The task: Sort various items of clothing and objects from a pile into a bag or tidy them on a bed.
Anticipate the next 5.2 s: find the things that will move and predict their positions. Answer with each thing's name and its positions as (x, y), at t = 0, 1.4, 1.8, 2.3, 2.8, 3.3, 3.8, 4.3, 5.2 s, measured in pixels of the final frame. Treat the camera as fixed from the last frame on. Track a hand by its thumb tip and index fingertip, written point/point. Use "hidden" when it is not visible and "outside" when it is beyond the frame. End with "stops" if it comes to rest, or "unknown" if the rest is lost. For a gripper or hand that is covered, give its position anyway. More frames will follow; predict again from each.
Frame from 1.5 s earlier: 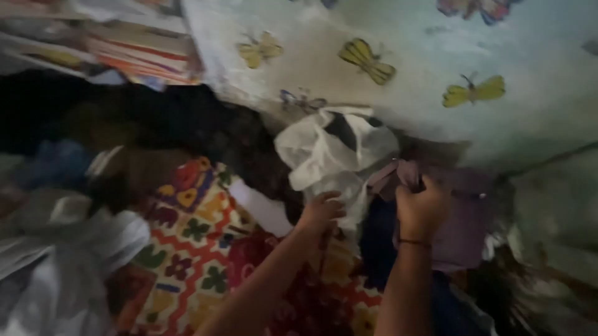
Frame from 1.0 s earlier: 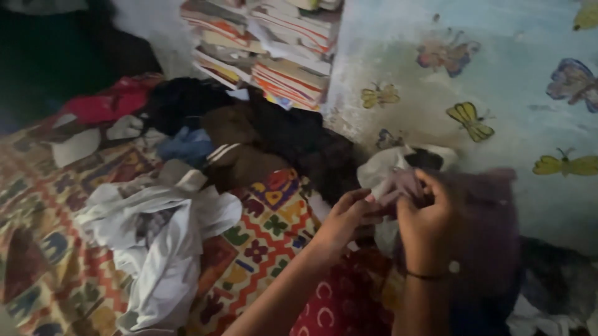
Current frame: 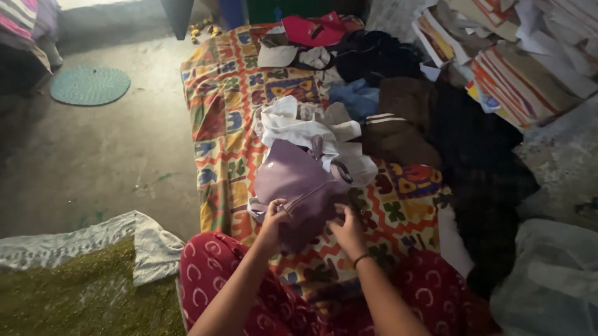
purple handbag: (299, 198) (287, 197) (287, 197) (287, 214) (290, 210) (308, 209) (304, 204) (306, 210) (298, 206)
left hand: (290, 220)/(287, 201) (317, 239)/(319, 212) (308, 226)/(309, 209) (306, 215)/(297, 213) (315, 220)/(309, 220) (270, 219)/(268, 220) (307, 225)/(311, 216) (321, 221)/(316, 220) (333, 213)/(340, 206)
right hand: (329, 220)/(336, 204) (323, 212)/(325, 221) (319, 206)/(340, 183) (308, 210)/(314, 205) (320, 211)/(325, 203) (348, 202)/(359, 191) (338, 207)/(351, 190) (366, 197)/(368, 201) (346, 200)/(340, 197)

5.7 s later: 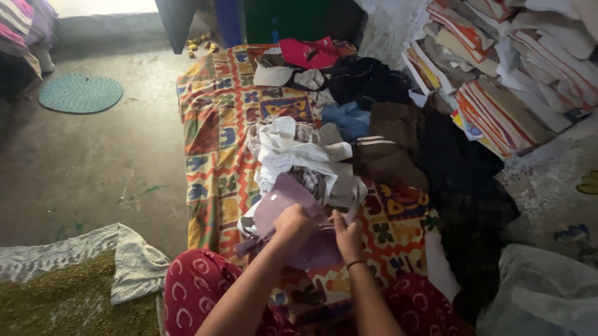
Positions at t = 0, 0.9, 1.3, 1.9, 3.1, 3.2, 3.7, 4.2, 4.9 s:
purple handbag: (297, 226) (304, 227) (305, 213) (304, 227) (306, 227) (307, 227) (306, 207) (310, 212) (299, 197)
left hand: (319, 215)/(308, 219) (270, 230)/(272, 235) (271, 203)/(278, 201) (283, 235)/(291, 228) (292, 253)/(272, 250) (294, 251)/(288, 247) (283, 202)/(292, 204) (301, 204)/(301, 193) (290, 200)/(292, 196)
right hand: (335, 211)/(332, 220) (346, 219)/(344, 220) (345, 216)/(351, 222) (335, 228)/(351, 221) (334, 220)/(335, 217) (333, 219)/(335, 218) (326, 202)/(329, 203) (330, 203)/(329, 202) (316, 198)/(319, 193)

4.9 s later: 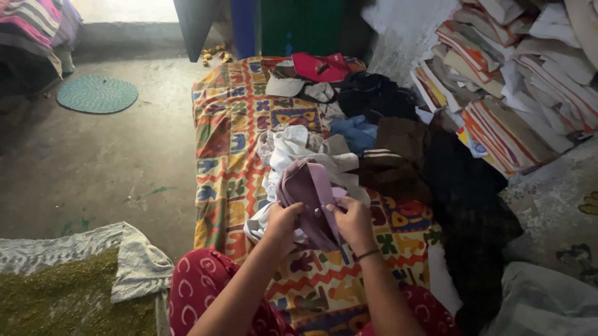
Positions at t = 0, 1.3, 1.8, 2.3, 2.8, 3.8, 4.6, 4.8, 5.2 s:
purple handbag: (310, 203) (310, 214) (308, 214) (306, 215) (303, 210) (342, 171) (320, 162) (309, 164) (306, 170)
left hand: (302, 206)/(304, 203) (303, 203)/(301, 202) (305, 205)/(304, 204) (304, 204)/(305, 204) (300, 201)/(300, 199) (278, 180)/(272, 181) (302, 169)/(295, 159) (283, 161)/(282, 154) (273, 161)/(276, 156)
right hand: (328, 205)/(331, 200) (322, 215)/(324, 209) (320, 215)/(321, 209) (318, 216)/(321, 209) (313, 218)/(316, 208) (349, 196)/(352, 185) (337, 186)/(345, 175) (344, 187)/(344, 186) (349, 205)/(358, 188)

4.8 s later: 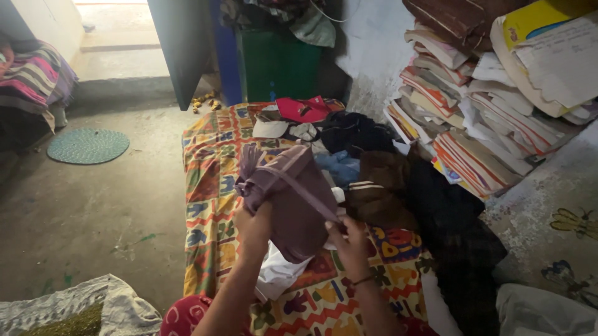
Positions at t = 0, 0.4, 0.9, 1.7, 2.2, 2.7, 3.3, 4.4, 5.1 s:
purple handbag: (292, 203) (291, 209) (286, 246) (268, 193) (288, 218) (273, 205) (269, 189) (281, 200) (334, 184)
left hand: (267, 203)/(266, 196) (257, 203)/(260, 198) (264, 224)/(272, 215) (249, 206)/(241, 195) (258, 218)/(261, 210) (251, 211)/(248, 197) (241, 199)/(234, 189) (252, 211)/(255, 203) (302, 196)/(307, 193)
right hand: (327, 224)/(327, 222) (335, 241)/(343, 223) (375, 209)/(369, 205) (339, 238)/(338, 233) (339, 198)/(338, 193) (335, 192)/(330, 190) (288, 227)/(295, 204) (325, 212)/(336, 211) (379, 185)/(373, 176)

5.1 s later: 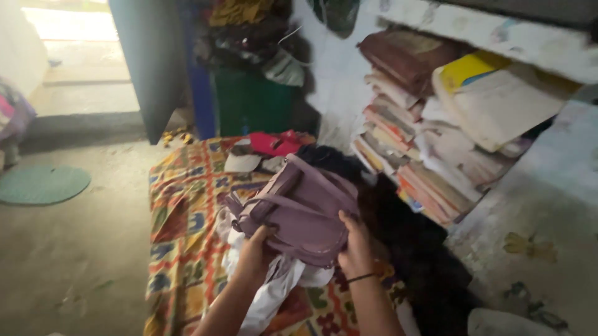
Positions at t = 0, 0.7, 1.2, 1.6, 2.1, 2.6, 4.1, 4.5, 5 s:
purple handbag: (301, 213) (484, 102) (497, 91) (509, 78) (514, 75) (507, 86) (535, 120) stops
white carrier bag with dark contents: (509, 325) (509, 325) (509, 325) (509, 325) (509, 325) (509, 325) (509, 325) outside outside
left hand: (270, 227)/(275, 223) (420, 100)/(441, 113) (465, 104)/(463, 101) (477, 96)/(457, 88) (482, 94)/(434, 85) (469, 83)/(467, 72) (462, 273)/(447, 263) (477, 319)/(467, 310) (457, 315)/(457, 312)
right hand: (343, 212)/(338, 203) (536, 108)/(521, 94) (508, 120)/(563, 105) (495, 108)/(498, 89) (494, 116)/(519, 79) (473, 126)/(485, 99) (475, 283)/(484, 270) outside (497, 309)/(485, 301)

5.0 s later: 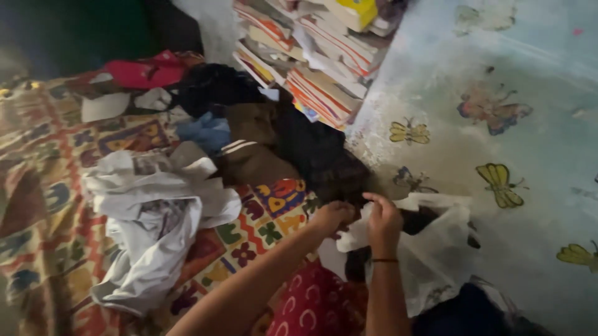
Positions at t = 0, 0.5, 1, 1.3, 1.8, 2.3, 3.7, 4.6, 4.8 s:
white carrier bag with dark contents: (416, 247) (327, 261) (201, 256) (177, 250) (184, 246) (173, 237) (141, 295) (149, 318) (147, 324)
left hand: (350, 212)/(351, 209) (276, 203)/(295, 209) (177, 214)/(193, 208) (196, 229)/(170, 217) (152, 237)/(159, 218) (139, 226)/(139, 211) (77, 213)/(21, 198) (118, 225)/(109, 202) (143, 220)/(157, 207)
right hand: (377, 199)/(369, 195) (285, 210)/(271, 205) (180, 240)/(173, 249) (176, 265)/(173, 275) (210, 233)/(218, 206) (231, 197)/(239, 173) (280, 124)/(281, 127) (236, 191)/(224, 174) (222, 200)/(211, 193)

